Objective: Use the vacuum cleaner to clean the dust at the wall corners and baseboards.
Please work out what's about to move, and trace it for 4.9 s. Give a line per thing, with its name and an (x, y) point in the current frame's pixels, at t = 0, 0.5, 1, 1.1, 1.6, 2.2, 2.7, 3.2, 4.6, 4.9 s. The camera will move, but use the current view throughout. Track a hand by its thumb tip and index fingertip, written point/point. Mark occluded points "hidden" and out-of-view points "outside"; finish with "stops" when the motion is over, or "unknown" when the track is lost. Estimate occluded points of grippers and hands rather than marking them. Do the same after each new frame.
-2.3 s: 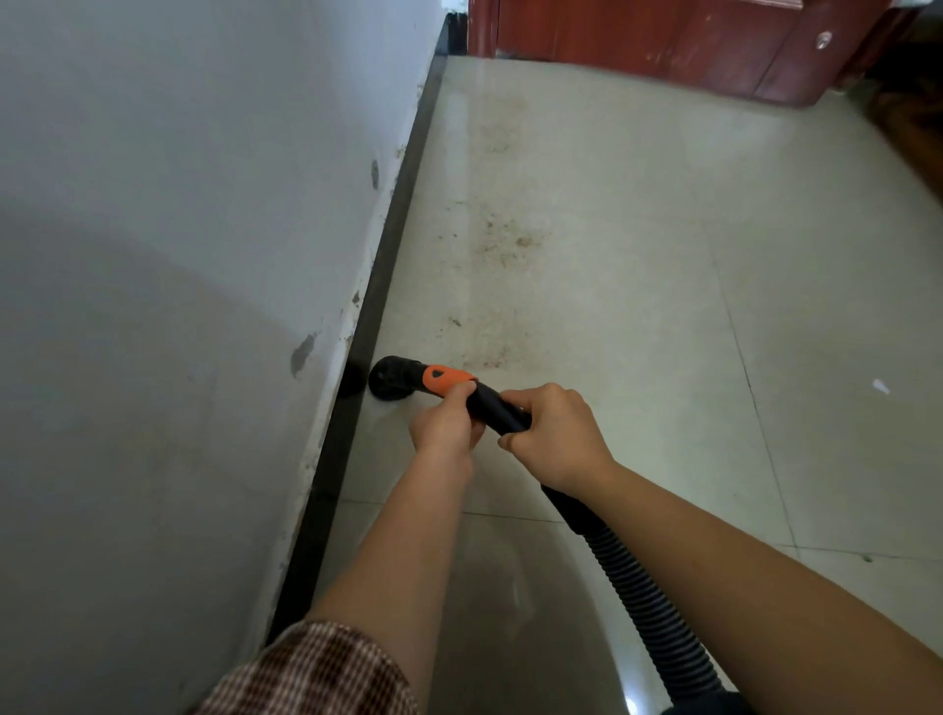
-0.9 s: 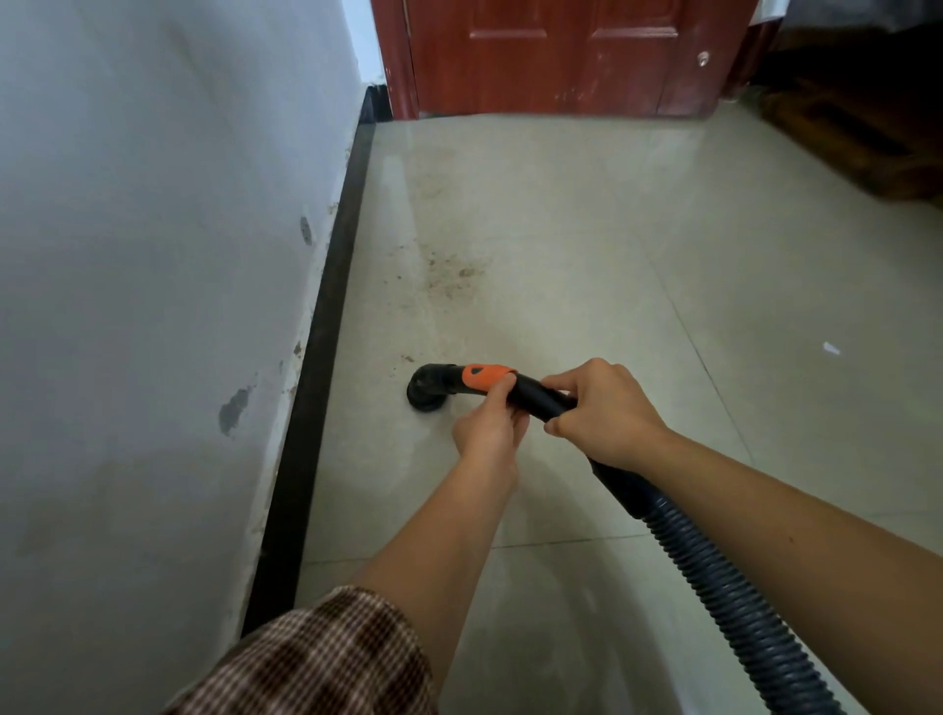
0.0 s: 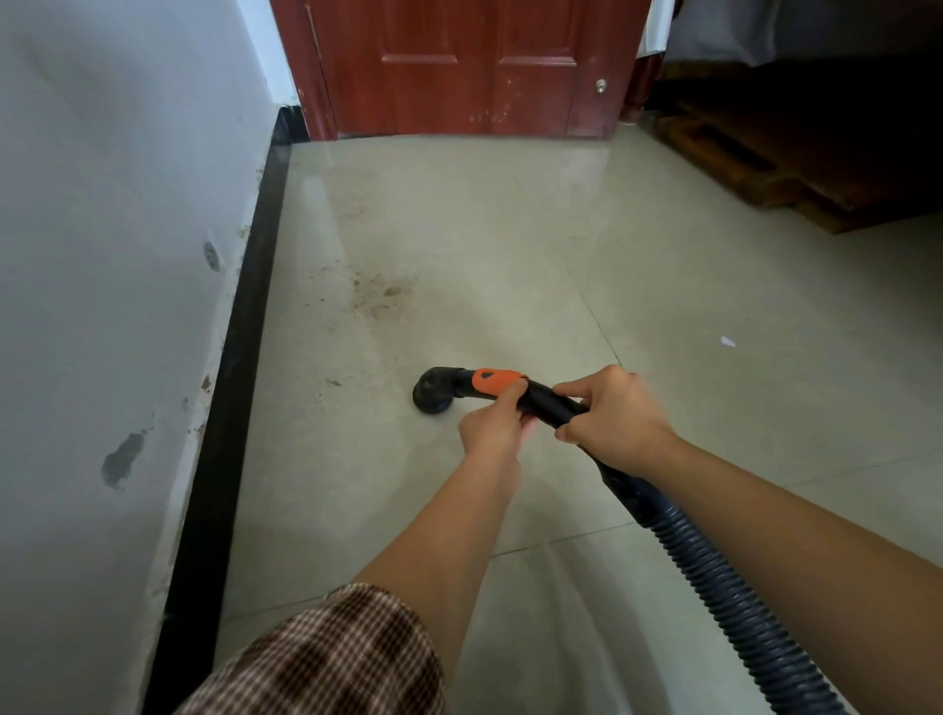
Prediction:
black and orange vacuum wand with round brush and ribbed hose: (550, 405) (524, 419) (524, 404) (531, 399) (508, 378) (462, 385) (416, 366) (396, 368) (371, 421) (363, 409)
left hand: (528, 387)/(523, 393) (501, 400)/(493, 409) (504, 387)/(502, 396) (511, 379)/(510, 386) (491, 360)/(490, 366) (442, 367)/(439, 377) (398, 351)/(397, 359) (376, 356)/(373, 364) (347, 411)/(341, 419) (344, 393)/(343, 398)
right hand: (564, 429)/(536, 396) (537, 444)/(514, 403) (534, 428)/(512, 391) (542, 419)/(522, 383) (515, 397)/(500, 367) (476, 401)/(454, 372) (427, 382)/(405, 365) (417, 381)/(396, 377) (388, 438)/(357, 411) (379, 427)/(367, 419)

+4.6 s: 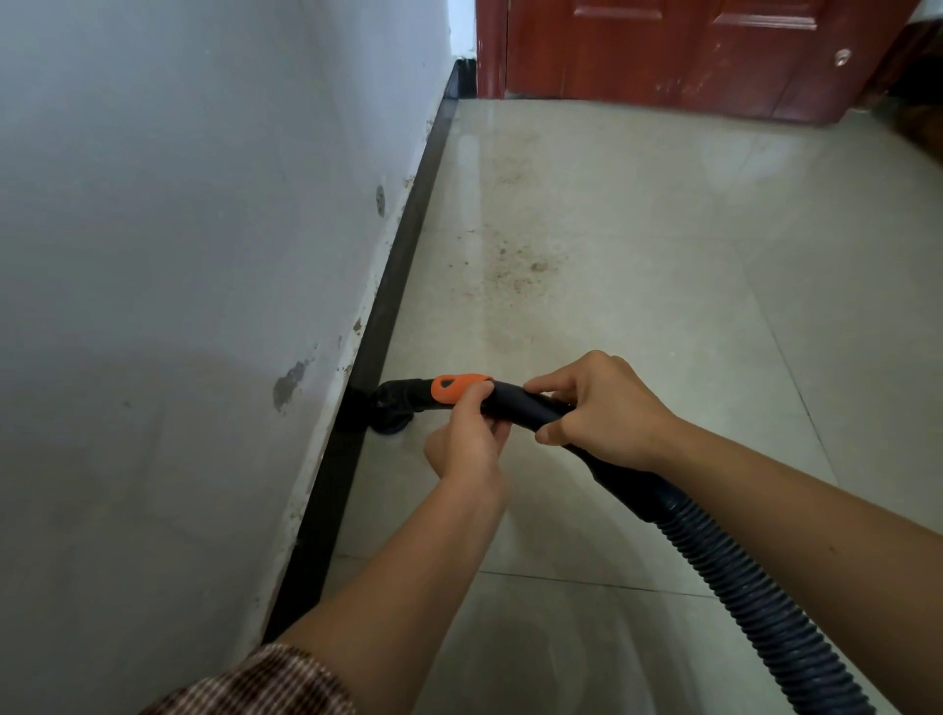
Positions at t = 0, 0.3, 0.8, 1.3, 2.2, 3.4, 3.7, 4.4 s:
black and orange vacuum wand with round brush and ribbed hose: (522, 407) (512, 391) (597, 377) (664, 372) (619, 341) (682, 295) (669, 287) (614, 306)
left hand: (496, 389)/(488, 396) (494, 369)/(490, 373) (575, 354)/(566, 358) (642, 347)/(636, 352) (598, 319)/(589, 326) (664, 278)/(661, 285) (653, 271)/(654, 279) (596, 285)/(588, 295)
right hand: (541, 432)/(512, 393) (529, 416)/(516, 404) (620, 401)/(600, 384) (688, 398)/(667, 382) (629, 360)/(611, 334) (704, 306)/(691, 297) (687, 300)/(673, 292) (631, 322)/(612, 311)

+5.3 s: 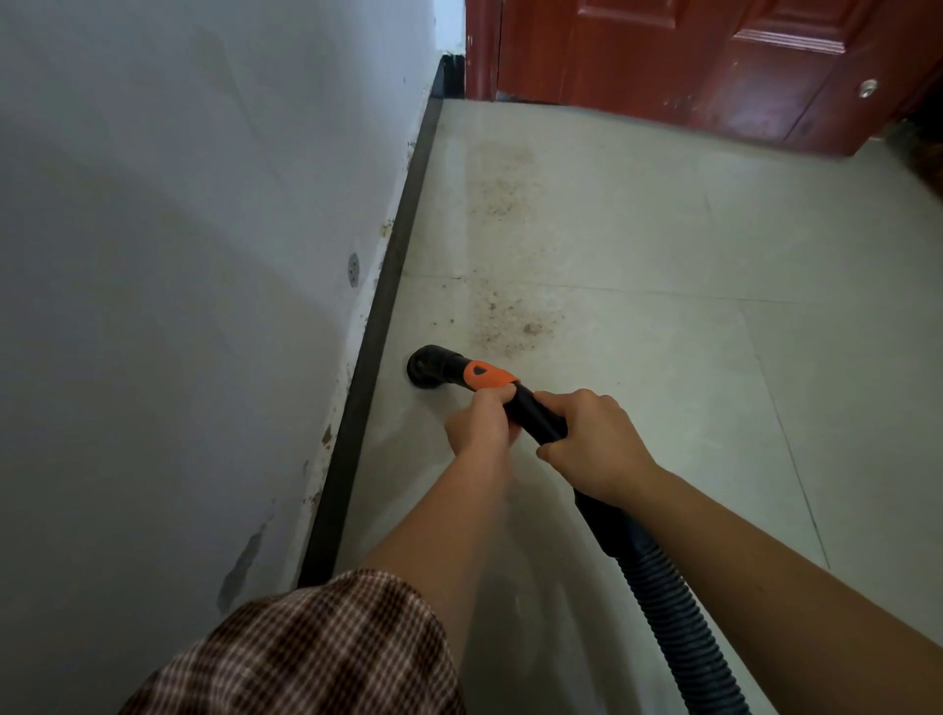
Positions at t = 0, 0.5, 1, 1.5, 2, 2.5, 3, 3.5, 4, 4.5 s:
black and orange vacuum wand with round brush and ribbed hose: (536, 417) (506, 423) (526, 448) (551, 438) (634, 435) (694, 396) (722, 342) (700, 325) (675, 344) (633, 351)
left hand: (515, 395)/(507, 398) (486, 402)/(479, 404) (499, 419)/(486, 430) (526, 409)/(515, 414) (609, 408)/(602, 414) (673, 372)/(671, 376) (706, 321)/(704, 334) (680, 307)/(680, 316) (651, 325)/(645, 334) (610, 335)/(604, 346)
right hand: (555, 444)/(532, 428) (518, 450)/(493, 427) (538, 477)/(507, 425) (574, 462)/(533, 435) (662, 464)/(632, 440) (716, 424)/(694, 407) (752, 355)/(732, 349) (722, 341)/(701, 332) (700, 359)/(668, 344) (659, 369)/(637, 357)

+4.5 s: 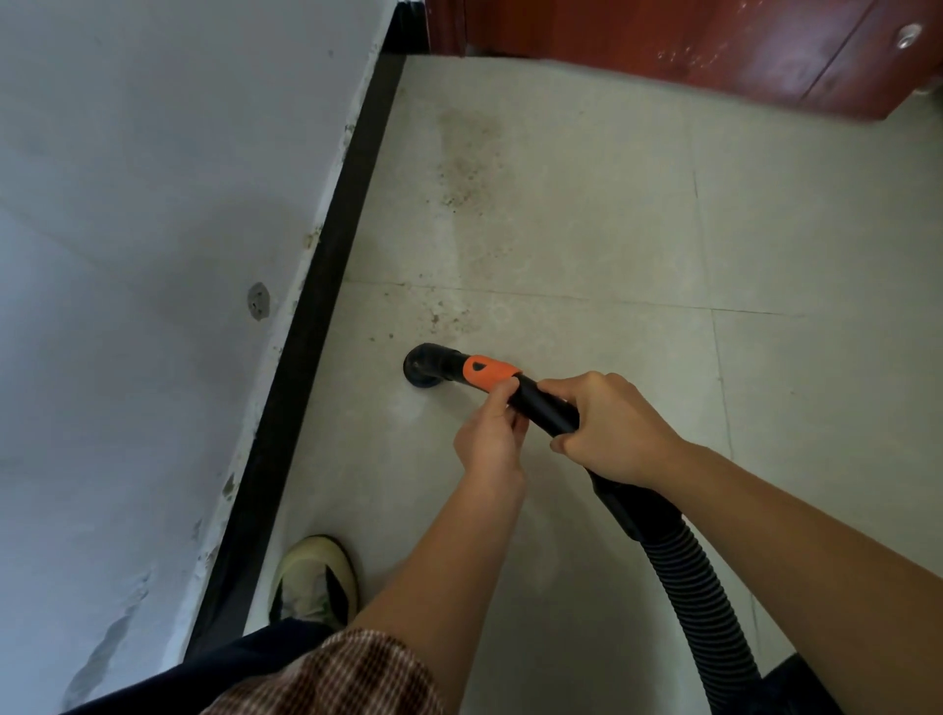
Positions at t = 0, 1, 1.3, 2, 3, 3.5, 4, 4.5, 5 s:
black and orange vacuum wand with round brush and ribbed hose: (545, 408) (453, 385) (489, 378) (563, 371) (564, 351) (528, 349) (518, 350) (599, 356) (568, 371)
left hand: (524, 386)/(523, 392) (434, 362)/(438, 366) (471, 353)/(475, 361) (546, 343)/(547, 350) (549, 323)/(550, 332) (512, 323)/(514, 332) (503, 327)/(506, 333) (584, 330)/(584, 336) (547, 347)/(547, 352)
right hand: (565, 436)/(541, 422) (468, 406)/(445, 387) (504, 398)/(479, 383) (578, 396)/(556, 380) (572, 374)/(552, 348) (538, 369)/(518, 348) (529, 374)/(510, 360) (611, 381)/(590, 362) (582, 397)/(566, 382)

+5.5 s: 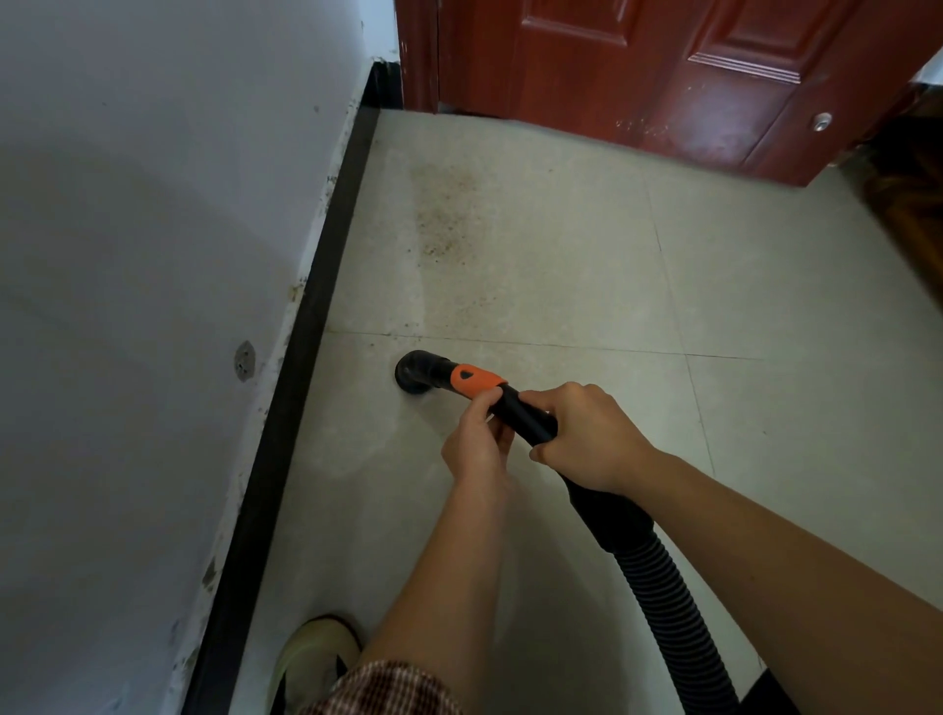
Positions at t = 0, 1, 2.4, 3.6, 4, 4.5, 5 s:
black and orange vacuum wand with round brush and ribbed hose: (526, 419) (532, 421) (591, 459) (521, 353) (497, 340) (462, 345) (500, 348)
left hand: (506, 395)/(503, 399) (508, 393)/(506, 397) (562, 434)/(554, 443) (498, 326)/(501, 334) (475, 315)/(472, 325) (440, 324)/(437, 332) (476, 324)/(477, 330)
right hand: (543, 443)/(523, 428) (539, 454)/(506, 387) (610, 507)/(563, 432) (534, 375)/(502, 332) (507, 366)/(477, 316) (471, 372)/(440, 322) (509, 376)/(478, 326)

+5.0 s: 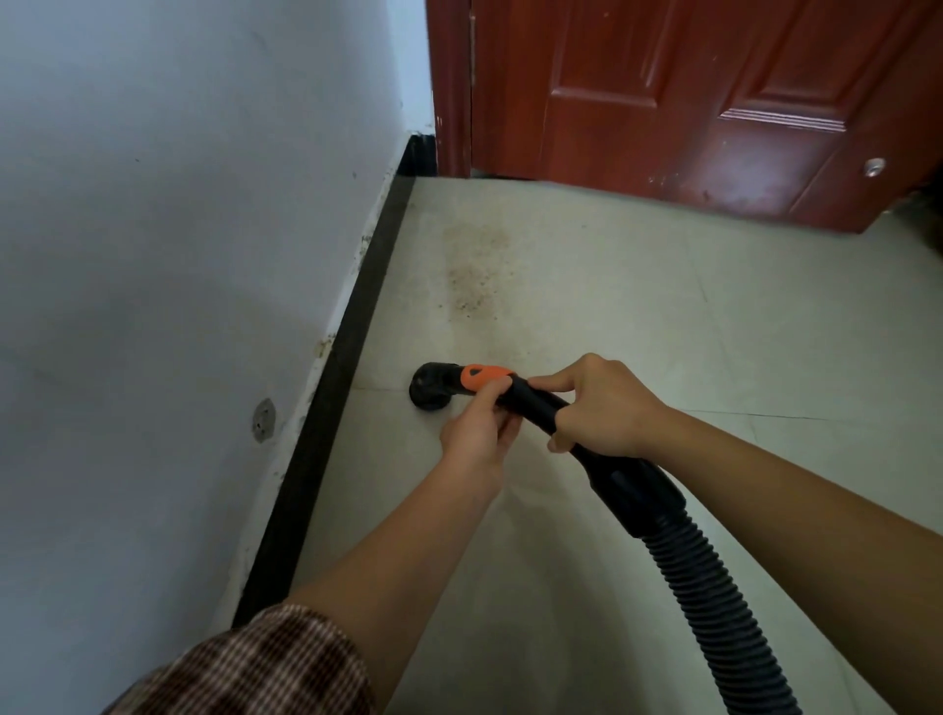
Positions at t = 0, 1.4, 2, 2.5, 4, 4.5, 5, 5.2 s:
black and orange vacuum wand with round brush and ribbed hose: (539, 407) (670, 419) (669, 389) (671, 379) (595, 373) (539, 370) (487, 367) (489, 373)
left hand: (512, 381)/(512, 388) (645, 389)/(638, 396) (647, 361)/(638, 368) (648, 351)/(642, 357) (572, 346)/(567, 355) (519, 343)/(517, 350) (464, 340)/(465, 344) (464, 351)/(462, 354)
right hand: (551, 440)/(514, 383) (684, 463)/(650, 394) (675, 419)/(655, 361) (681, 411)/(658, 357) (603, 405)/(582, 353) (548, 399)/(525, 352) (491, 392)/(474, 345) (497, 400)/(476, 355)

